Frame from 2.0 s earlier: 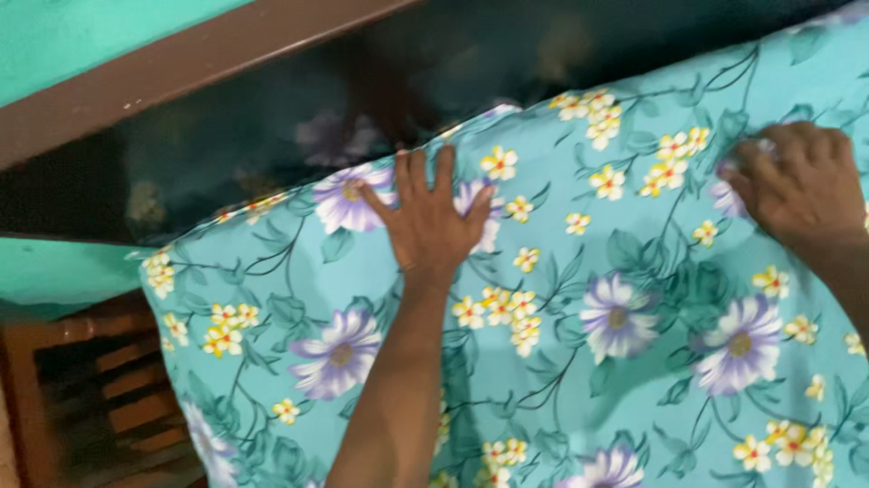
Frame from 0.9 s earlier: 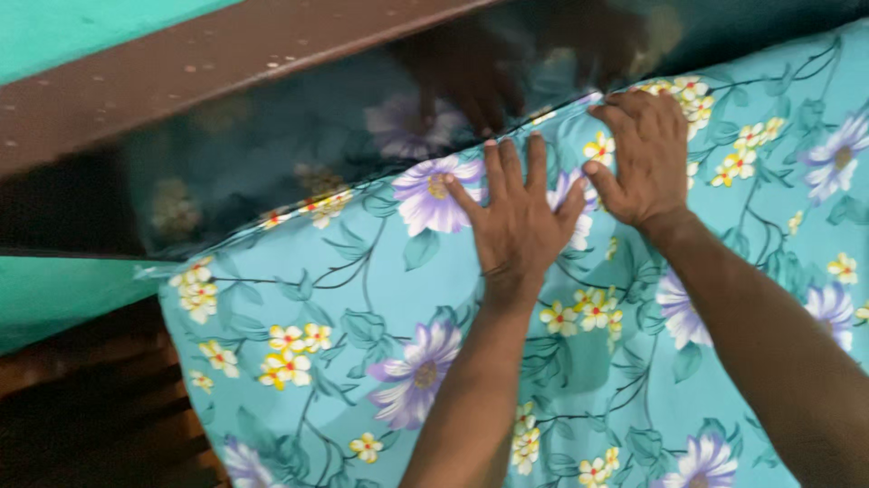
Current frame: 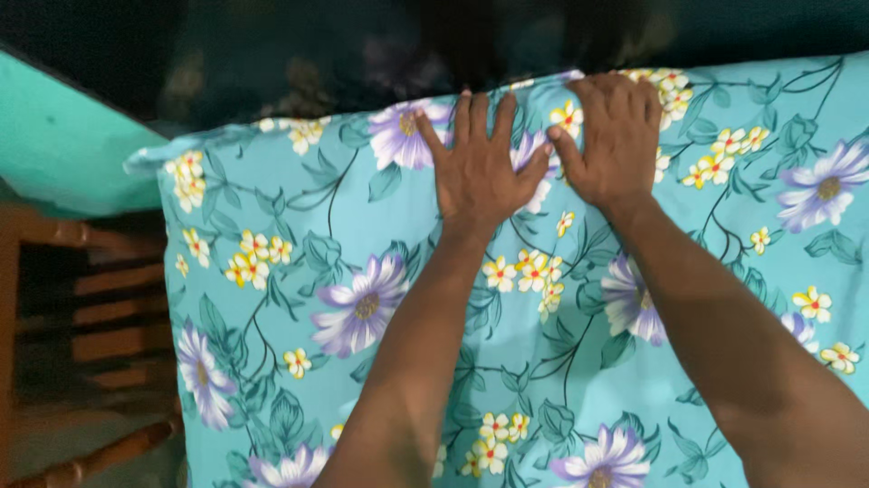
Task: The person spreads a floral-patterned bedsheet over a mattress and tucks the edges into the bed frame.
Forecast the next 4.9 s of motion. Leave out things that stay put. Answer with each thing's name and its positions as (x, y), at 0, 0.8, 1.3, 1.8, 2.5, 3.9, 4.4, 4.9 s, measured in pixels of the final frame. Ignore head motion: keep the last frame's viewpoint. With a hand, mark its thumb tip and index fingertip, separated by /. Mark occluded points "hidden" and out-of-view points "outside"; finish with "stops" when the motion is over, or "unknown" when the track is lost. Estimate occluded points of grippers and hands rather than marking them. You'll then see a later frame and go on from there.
turquoise floral bedsheet: (530, 278) (618, 288) (626, 301) (628, 308) (617, 301) (535, 286) (523, 287) (518, 288)
left hand: (546, 148)/(504, 94) (538, 149)/(499, 119) (498, 157)/(472, 137) (481, 158)/(458, 153) (414, 138)/(410, 134) (257, 160)/(234, 164) (210, 154)/(176, 162) (212, 177)/(214, 187)
right hand: (547, 131)/(574, 84) (580, 136)/(597, 98) (609, 149)/(613, 127) (626, 100)/(637, 94) (587, 200)/(606, 114) (534, 204)/(607, 128) stops

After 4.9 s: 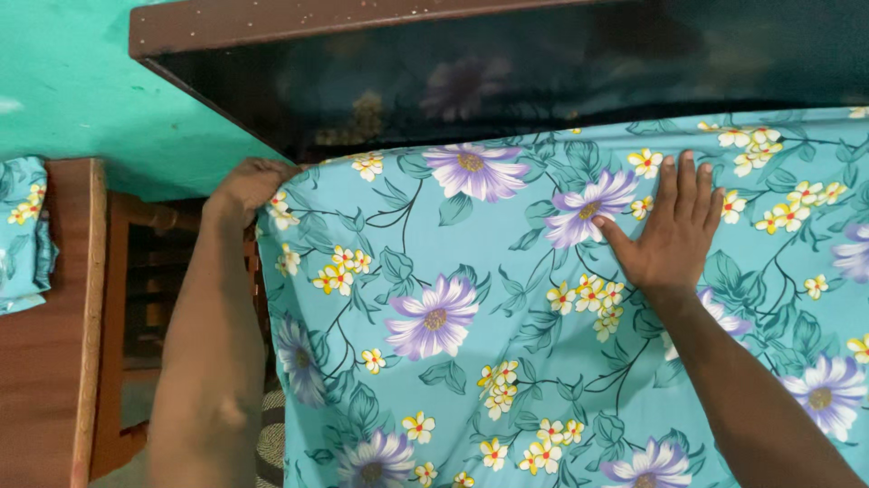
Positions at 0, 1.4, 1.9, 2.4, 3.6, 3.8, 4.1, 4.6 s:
turquoise floral bedsheet: (570, 301) (601, 307) (623, 309) (633, 307) (614, 318) (604, 310) (599, 306) (590, 307)
left hand: (302, 174)/(302, 183) (553, 214)/(523, 166) (549, 214)/(525, 158) (543, 210)/(518, 162) (546, 211)/(525, 163) (546, 211)/(525, 163) (545, 208)/(522, 160) (534, 208)/(512, 158)
right hand: (597, 221)/(671, 161) (598, 234)/(644, 172) (602, 218)/(650, 151) (611, 191)/(668, 139) (627, 179)/(658, 149) (625, 181)/(662, 149) (623, 182)/(632, 149) (533, 176)/(566, 144)

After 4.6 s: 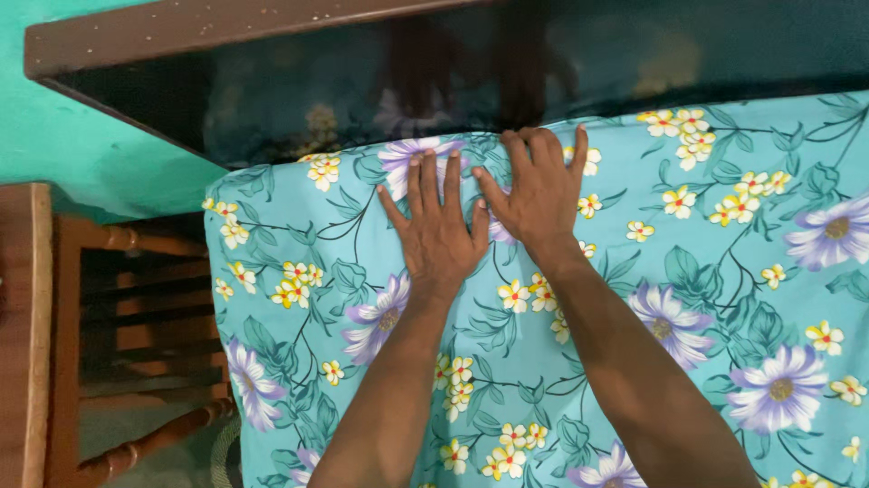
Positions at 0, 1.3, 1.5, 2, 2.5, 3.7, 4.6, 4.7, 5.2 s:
turquoise floral bedsheet: (543, 298) (509, 296) (504, 293) (501, 294) (501, 294) (522, 296) (535, 285) (529, 284) (511, 289)
left hand: (481, 200)/(452, 151) (280, 152)/(239, 168) (314, 176)/(267, 158) (333, 196)/(292, 161) (309, 170)/(238, 156) (374, 204)/(281, 169) (383, 198)/(291, 152) (387, 198)/(295, 152) (378, 190)/(299, 159)
right hand: (475, 168)/(508, 133) (491, 167)/(532, 129) (498, 166)/(538, 126) (501, 164)/(537, 124) (506, 163)/(543, 124) (475, 173)/(527, 118) (468, 217)/(452, 154) (463, 220)/(450, 148) (423, 197)/(432, 127)

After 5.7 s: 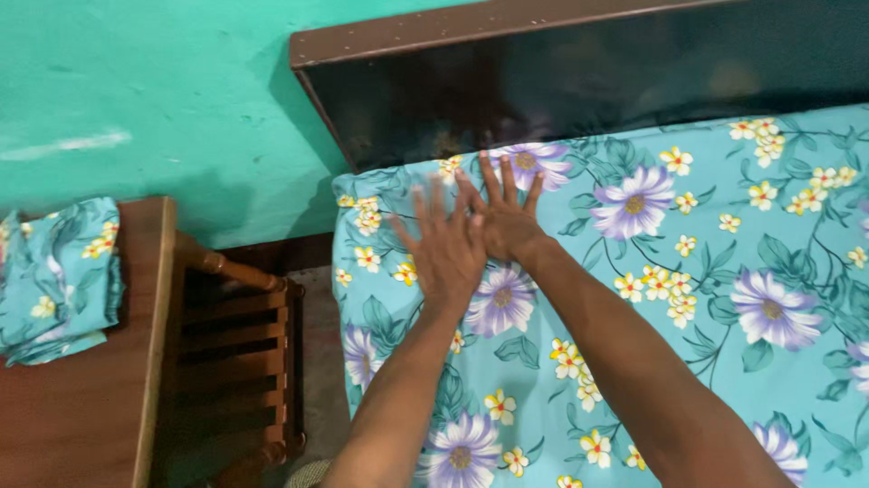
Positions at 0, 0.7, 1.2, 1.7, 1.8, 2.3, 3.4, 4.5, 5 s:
turquoise floral bedsheet: (618, 305) (601, 300) (624, 299) (688, 319) (693, 322) (680, 317) (571, 283) (684, 252) (693, 304)
left hand: (472, 214)/(449, 179) (479, 230)/(447, 186) (466, 219)/(445, 181) (461, 216)/(452, 183) (466, 217)/(453, 183) (468, 222)/(453, 186) (473, 221)/(440, 188) (480, 228)/(447, 187) (467, 237)/(437, 195)
right hand: (457, 221)/(462, 173) (460, 218)/(482, 162) (468, 221)/(478, 172) (478, 249)/(485, 195) (519, 236)/(537, 185) (541, 226)/(575, 178) (468, 251)/(473, 188) (490, 250)/(502, 192) (480, 251)/(496, 203)

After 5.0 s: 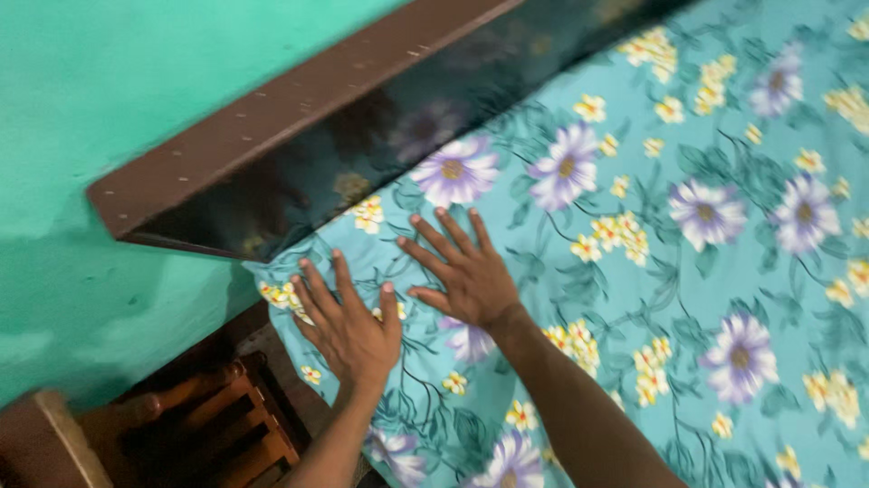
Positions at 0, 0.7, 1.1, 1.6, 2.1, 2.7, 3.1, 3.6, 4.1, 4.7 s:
turquoise floral bedsheet: (625, 264) (692, 395) (627, 424) (614, 407) (590, 373) (584, 386) (571, 406) (548, 441) (513, 447) (496, 417)
left hand: (390, 283)/(336, 252) (385, 256)/(327, 230) (386, 257)/(326, 230) (384, 261)/(325, 236) (385, 261)/(328, 232) (375, 266)/(329, 242) (386, 302)/(339, 232) (371, 327)/(293, 251) (363, 328)/(303, 245) (299, 264)/(268, 230)
right hand: (409, 292)/(403, 237) (463, 454)/(490, 395) (459, 456)/(486, 399) (465, 463)/(489, 401) (453, 466)/(478, 404) (463, 457)/(479, 400) (449, 466)/(471, 405) outside/(435, 436) outside/(398, 452) outside/(404, 482)

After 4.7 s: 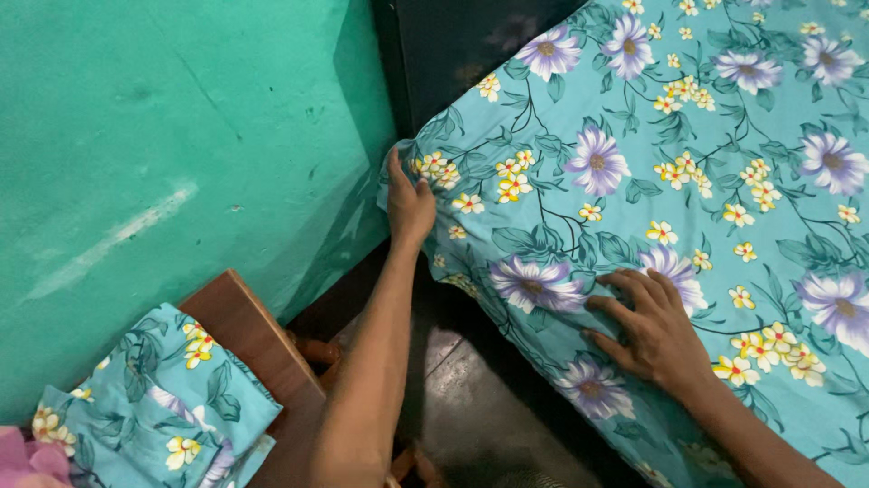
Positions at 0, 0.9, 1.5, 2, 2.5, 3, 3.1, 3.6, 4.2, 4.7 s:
turquoise floral bedsheet: (665, 217) (679, 231) (684, 237) (676, 226) (673, 246) (674, 256) (676, 257) (680, 235) (671, 210) (691, 215)
left hand: (424, 183)/(397, 153) (396, 171)/(388, 182) (456, 168)/(416, 155) (440, 148)/(438, 141) (443, 164)/(399, 161) (478, 178)/(456, 171) (471, 175)/(457, 169) (442, 136)/(443, 122) (405, 129)/(424, 138) (397, 138)/(389, 147)
right hand: (588, 336)/(592, 304) (580, 333)/(588, 305) (575, 337)/(584, 307) (579, 315)/(595, 279) (534, 253)/(487, 267) (557, 256)/(505, 255) (563, 253)/(507, 255) (574, 211)/(535, 203) (531, 251)/(526, 236) (532, 256)/(522, 246)

